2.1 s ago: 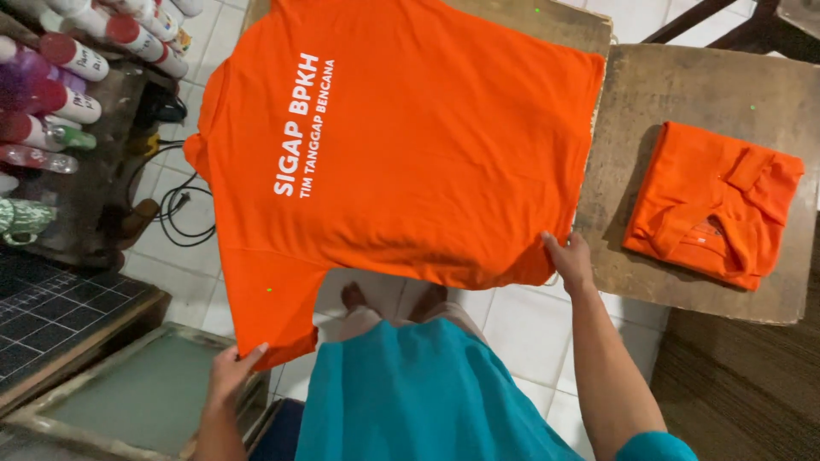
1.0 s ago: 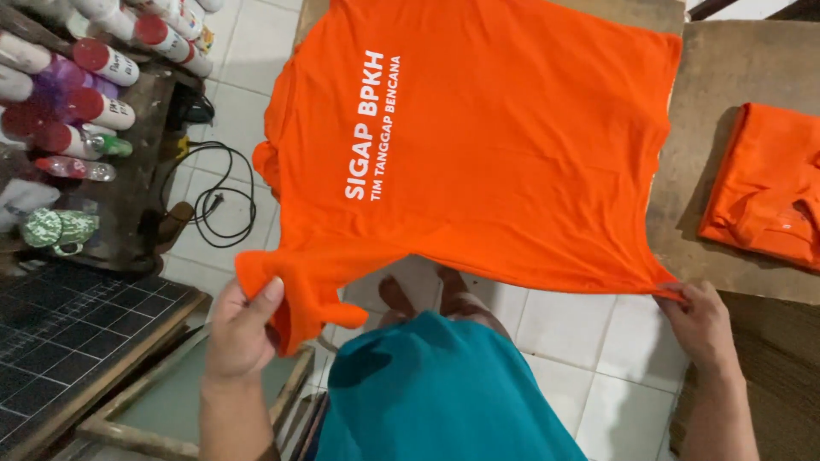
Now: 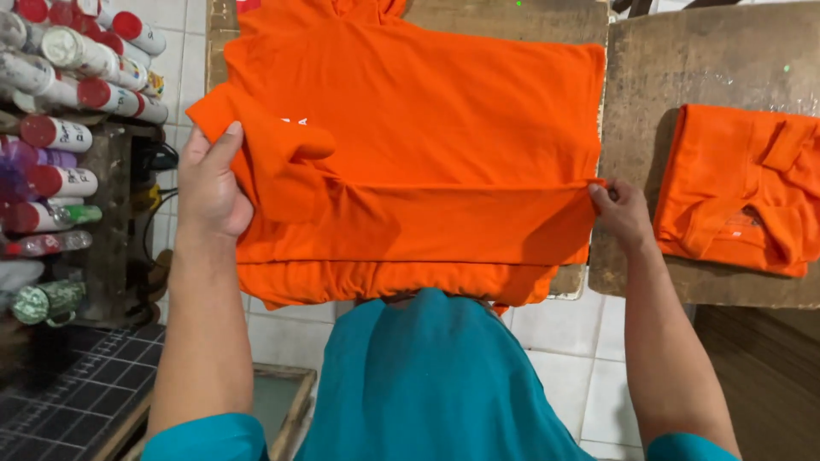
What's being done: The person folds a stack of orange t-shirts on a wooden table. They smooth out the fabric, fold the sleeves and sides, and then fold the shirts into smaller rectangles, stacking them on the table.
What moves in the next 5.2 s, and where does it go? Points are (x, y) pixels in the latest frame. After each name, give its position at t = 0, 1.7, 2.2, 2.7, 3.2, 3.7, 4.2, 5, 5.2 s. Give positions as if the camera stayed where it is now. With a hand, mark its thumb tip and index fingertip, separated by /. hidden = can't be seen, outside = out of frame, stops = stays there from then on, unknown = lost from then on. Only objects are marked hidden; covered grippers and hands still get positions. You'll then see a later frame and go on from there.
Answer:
orange long-sleeved polo shirt: (416, 147) (371, 158) (371, 157) (389, 152) (360, 150) (391, 154) (395, 149) (399, 179) (384, 151)
left hand: (237, 123)/(224, 96) (200, 266)/(205, 263) (189, 257)/(194, 255) (194, 255)/(198, 259) (221, 213)/(255, 214) (237, 224)/(234, 224) (254, 225)/(239, 209) (295, 138)/(274, 100) (294, 137)/(270, 96)

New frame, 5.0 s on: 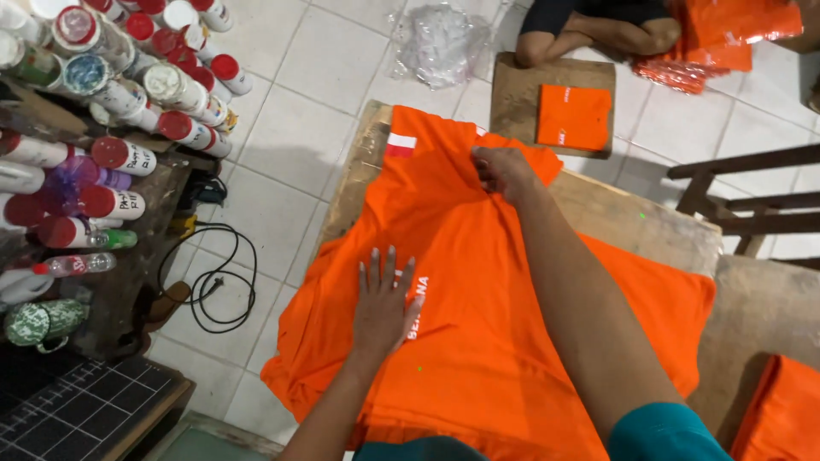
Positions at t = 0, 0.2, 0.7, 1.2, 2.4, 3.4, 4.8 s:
orange long-sleeved polo shirt: (480, 327) (485, 310) (489, 295) (517, 316) (504, 365) (496, 396) (458, 368)
left hand: (422, 300)/(414, 260) (420, 297)/(413, 257) (423, 286)/(411, 248) (378, 201)/(449, 170) outside outside (324, 252)/(334, 252)
right hand: (471, 150)/(475, 158) (455, 138)/(455, 142) outside (532, 162)/(520, 134) (686, 414)/(677, 383) outside/(581, 433) outside

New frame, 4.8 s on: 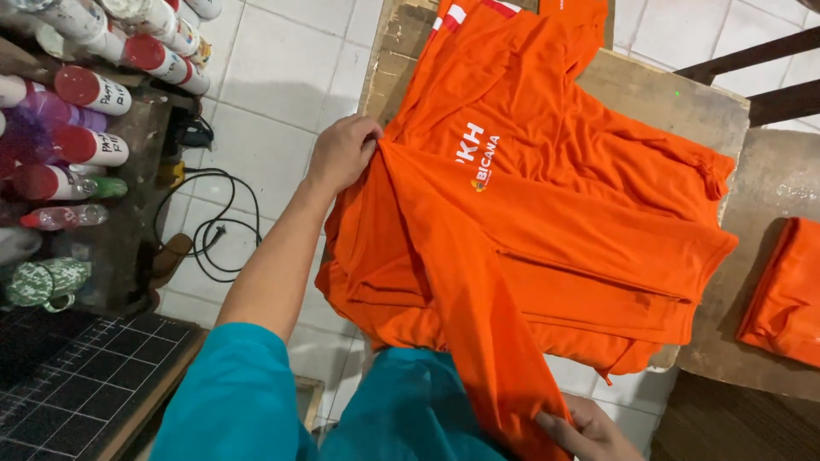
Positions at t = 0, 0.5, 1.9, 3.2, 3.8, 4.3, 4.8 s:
orange long-sleeved polo shirt: (512, 250) (506, 246) (526, 303) (518, 271) (522, 248) (510, 227) (508, 244)
left hand: (367, 142)/(378, 142) (387, 156)/(370, 160) (426, 395)/(459, 376) (393, 323)/(380, 302) (414, 288)/(408, 269) (409, 275)/(402, 256) (439, 258)/(435, 233)
right hand: (537, 412)/(522, 427) (523, 397)/(543, 423) outside/(517, 401) outside (592, 138)/(614, 158) (507, 81)/(511, 82) (462, 186)/(461, 144)

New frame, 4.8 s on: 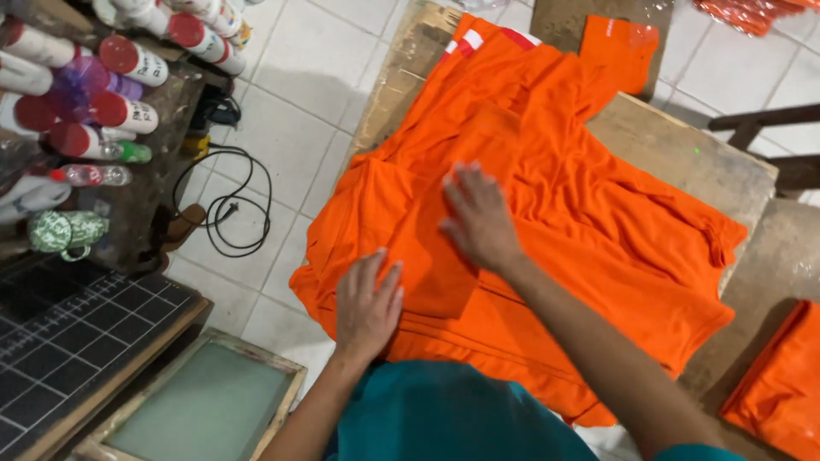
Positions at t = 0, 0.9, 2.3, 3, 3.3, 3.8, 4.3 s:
orange long-sleeved polo shirt: (480, 282) (510, 276) (476, 292) (475, 284) (491, 294) (450, 297) (382, 269)
left hand: (402, 287)/(401, 262) (560, 357)/(580, 336) (574, 364)/(544, 344) (575, 389)/(558, 407) (600, 412)/(571, 347) (542, 429)/(540, 366) (368, 316)/(384, 311)
right hand: (440, 218)/(444, 177) (615, 287)/(621, 256) (588, 280)/(593, 271) (624, 279)/(631, 265) (634, 283)/(627, 264) (611, 302)/(598, 310) (403, 211)/(417, 208)

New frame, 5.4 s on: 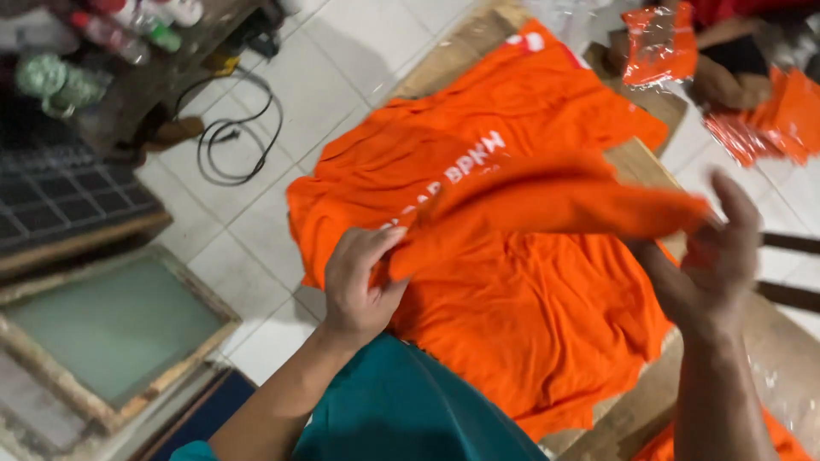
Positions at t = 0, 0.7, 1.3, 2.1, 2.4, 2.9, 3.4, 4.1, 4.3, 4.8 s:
orange long-sleeved polo shirt: (538, 205) (503, 304) (510, 312) (508, 294) (530, 317) (536, 319) (542, 316) (518, 311) (518, 311) (512, 304)
left hand: (411, 261)/(394, 232) (447, 330)/(436, 316) (490, 270)/(488, 244) (586, 357)/(582, 353) (615, 303)/(603, 279) (628, 285)/(614, 271) (623, 293)/(595, 290) (536, 280)/(555, 255) (482, 257)/(483, 243) (465, 291)/(450, 281)
right hand: (632, 237)/(720, 181) (545, 378)/(552, 371) (604, 309)/(599, 307) (664, 340)/(669, 334) (668, 339)/(661, 343) (674, 331)/(666, 346) (593, 339)/(593, 323) (563, 320)/(579, 289) (601, 340)/(599, 330) (556, 329)/(560, 350)

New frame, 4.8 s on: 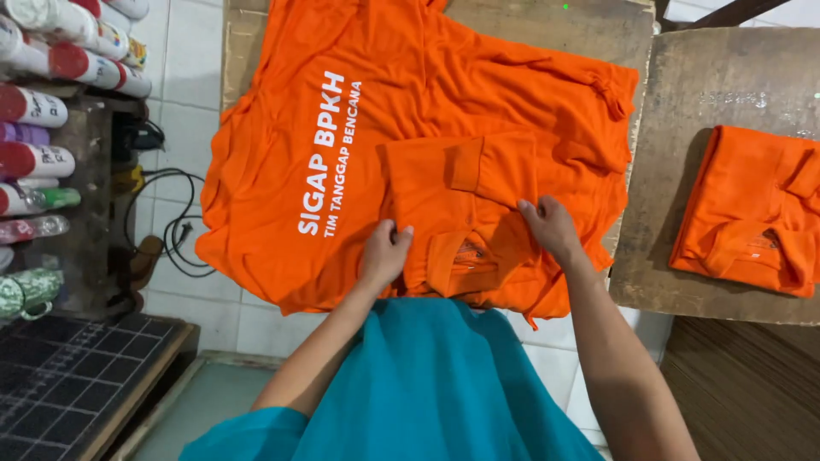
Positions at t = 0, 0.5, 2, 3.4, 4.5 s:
orange long-sleeved polo shirt: (461, 211) (537, 236) (795, 206) (790, 212) (790, 212)
orange long-sleeved polo shirt: (397, 128) (397, 128) (397, 128) (410, 161) (435, 173)
left hand: (411, 230)/(400, 229) (510, 249)/(483, 225) (675, 251)/(662, 246) (429, 293)/(405, 261) (280, 297)/(276, 295)
right hand: (519, 204)/(538, 219) (596, 232)/(593, 223) outside (560, 316)/(570, 297) (559, 330)/(554, 329)

